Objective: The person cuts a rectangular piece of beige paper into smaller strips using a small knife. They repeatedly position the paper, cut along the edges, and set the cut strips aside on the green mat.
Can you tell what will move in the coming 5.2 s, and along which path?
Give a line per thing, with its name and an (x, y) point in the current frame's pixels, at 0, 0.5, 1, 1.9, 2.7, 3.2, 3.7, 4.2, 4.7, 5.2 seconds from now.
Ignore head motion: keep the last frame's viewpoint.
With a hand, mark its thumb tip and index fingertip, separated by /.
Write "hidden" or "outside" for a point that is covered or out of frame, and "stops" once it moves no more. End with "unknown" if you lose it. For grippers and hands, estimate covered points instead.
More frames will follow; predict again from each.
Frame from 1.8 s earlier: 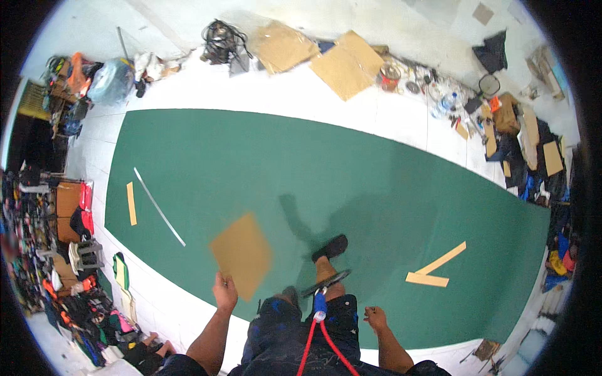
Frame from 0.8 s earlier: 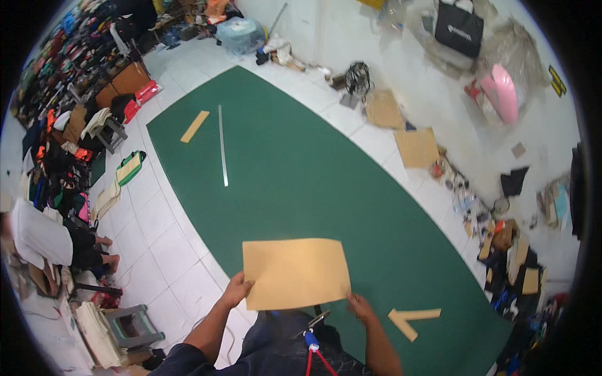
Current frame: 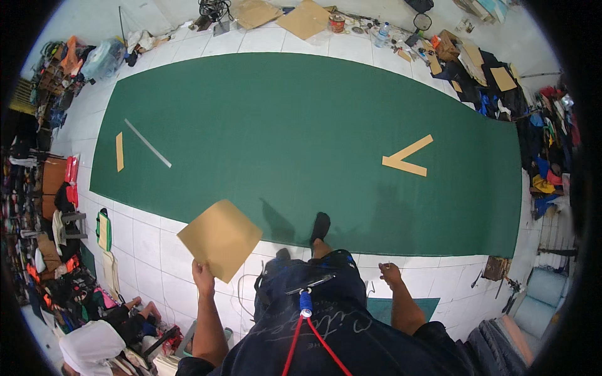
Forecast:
rectangular beige paper sheet: (221, 240) (222, 260) (255, 260) (326, 273) (309, 214) (316, 204) (313, 225) (318, 225) (325, 221) (321, 225)
small thin marking tool: (382, 269) (346, 268) (328, 262) (357, 265) (341, 210) (346, 208) (348, 236) hidden hidden hidden
left hand: (206, 262)/(205, 256) (200, 280)/(200, 273) (235, 270)/(237, 262) (302, 286)/(302, 272) (292, 213)/(297, 206) (304, 201)/(310, 194) (282, 217)/(283, 214) (286, 228)/(286, 216) (285, 227)/(287, 214) (288, 236)/(292, 218)
right hand: (377, 264)/(381, 266) (335, 270)/(343, 266) (319, 266)/(327, 261) (354, 264)/(354, 262) (337, 211)/(336, 212) (344, 209)/(343, 205) (341, 237)/(344, 234) (336, 248)/(342, 237) (347, 245)/(351, 236) (347, 248)/(349, 239)

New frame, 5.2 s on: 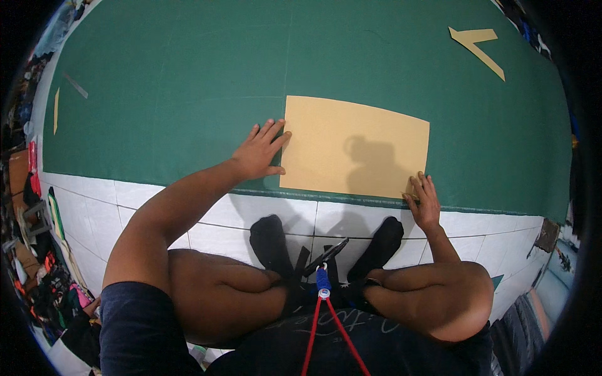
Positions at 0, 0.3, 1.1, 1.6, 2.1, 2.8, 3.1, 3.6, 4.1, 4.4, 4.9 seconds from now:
right hand: (407, 197)/(413, 178) (407, 197)/(414, 177) (410, 194)/(420, 175) (408, 194)/(417, 176) (415, 186)/(428, 172) (413, 188)/(423, 170) (416, 188)/(425, 172) (419, 187)/(428, 171) (418, 188)/(428, 172) (418, 189)/(428, 173) (412, 187)/(422, 169)

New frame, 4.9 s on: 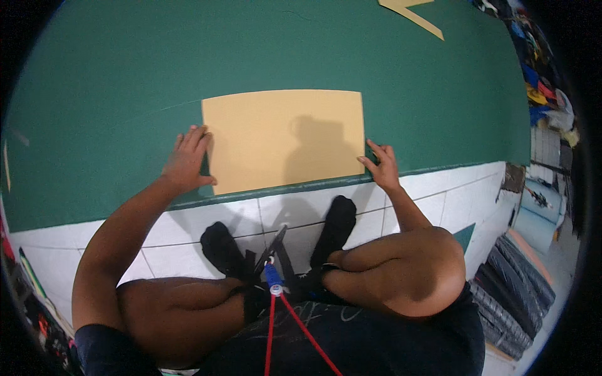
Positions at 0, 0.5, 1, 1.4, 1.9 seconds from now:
small thin marking tool: hidden hidden (354, 92) (233, 95) (221, 98)
left hand: (209, 184)/(205, 133) (210, 185)/(212, 135) (215, 183)/(219, 130) (220, 183)/(225, 128) (220, 179)/(227, 130)
right hand: (358, 159)/(366, 140) (358, 161)/(367, 141) (346, 96)/(343, 102) (225, 97)/(223, 96) (215, 101)/(213, 100)

